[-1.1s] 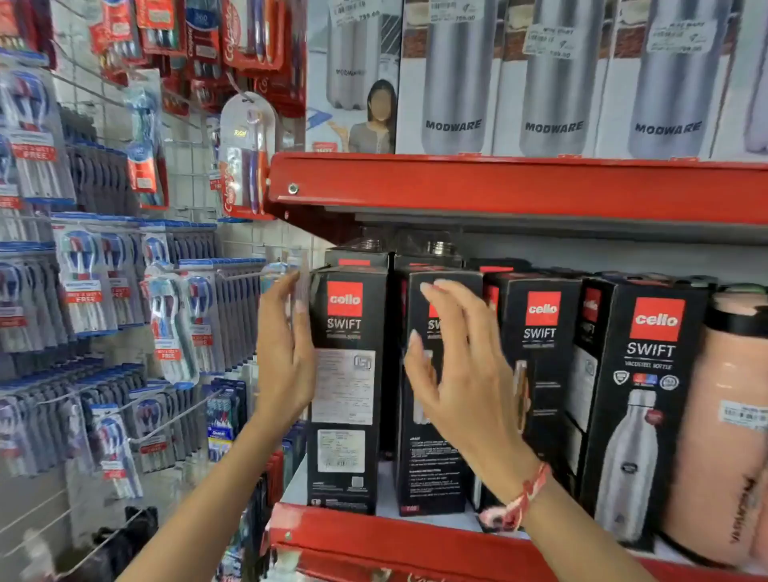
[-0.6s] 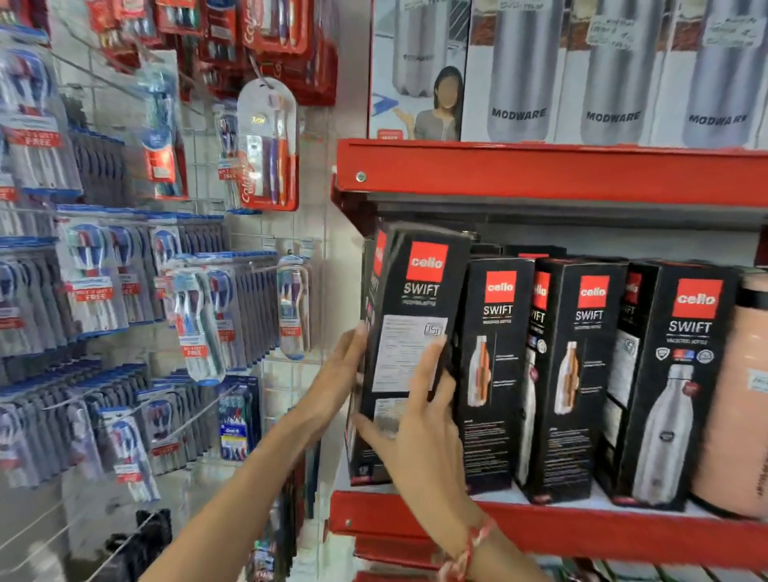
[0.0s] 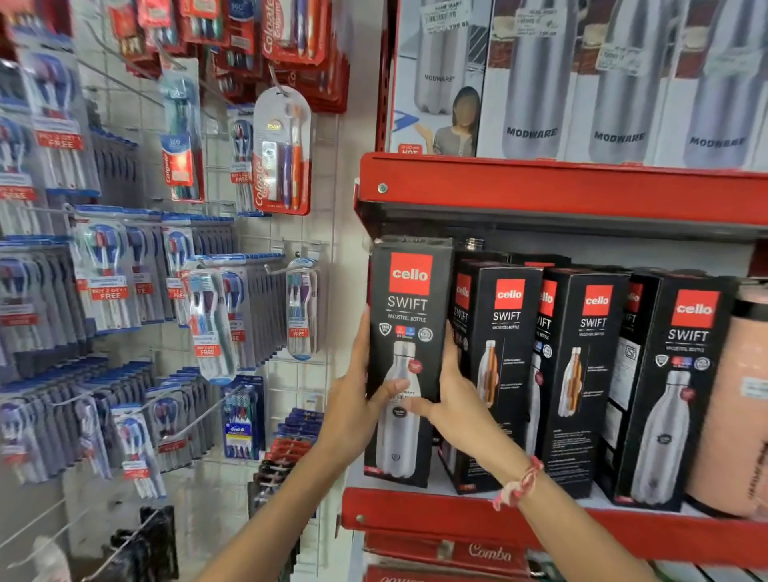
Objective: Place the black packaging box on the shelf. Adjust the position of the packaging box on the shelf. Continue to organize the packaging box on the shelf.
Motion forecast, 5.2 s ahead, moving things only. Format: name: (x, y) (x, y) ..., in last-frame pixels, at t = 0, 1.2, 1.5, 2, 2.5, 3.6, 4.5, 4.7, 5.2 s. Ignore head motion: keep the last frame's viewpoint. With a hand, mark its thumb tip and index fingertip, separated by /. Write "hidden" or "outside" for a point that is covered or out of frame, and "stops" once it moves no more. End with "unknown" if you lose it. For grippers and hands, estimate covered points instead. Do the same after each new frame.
black Cello Swift bottle box: (496, 374) (500, 355) (543, 364) (507, 373) (492, 379) stops
black Cello Swift bottle box: (576, 383) (576, 383) (576, 383) (576, 383) (576, 383) (604, 370) (572, 385) stops
left hand: (410, 379)/(366, 309) (444, 374)/(417, 331) (525, 395)/(504, 321) (533, 388)/(470, 325) (457, 405)/(443, 352) (630, 428)/(599, 334) (561, 376)/(542, 352) (460, 377)/(452, 357) (358, 405)/(369, 376)
right hand: (400, 397)/(444, 317) (463, 394)/(537, 338) (565, 419)/(599, 325) (515, 403)/(535, 333) (573, 388)/(607, 342) (638, 404)/(664, 326) (617, 345)/(614, 314) (565, 373)/(572, 338) (429, 418)/(439, 381)

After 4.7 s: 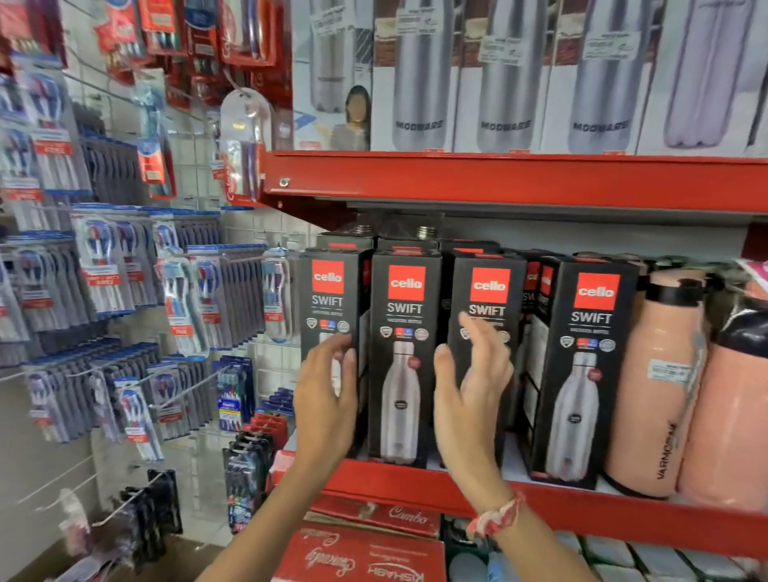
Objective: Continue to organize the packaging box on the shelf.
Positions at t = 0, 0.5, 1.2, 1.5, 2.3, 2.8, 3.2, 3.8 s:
left hand: (350, 351)/(353, 334) (271, 374)/(297, 352) (256, 388)/(291, 375) (338, 386)/(366, 390) (329, 402)/(363, 396) (456, 411)/(441, 395) (433, 420)/(443, 402) (472, 425)/(494, 418)
right hand: (441, 348)/(454, 316) (322, 386)/(349, 356) (388, 389)/(374, 378) (428, 400)/(433, 389) (434, 411)/(428, 385) (507, 409)/(510, 397) (494, 401)/(503, 398) (581, 431)/(563, 419)

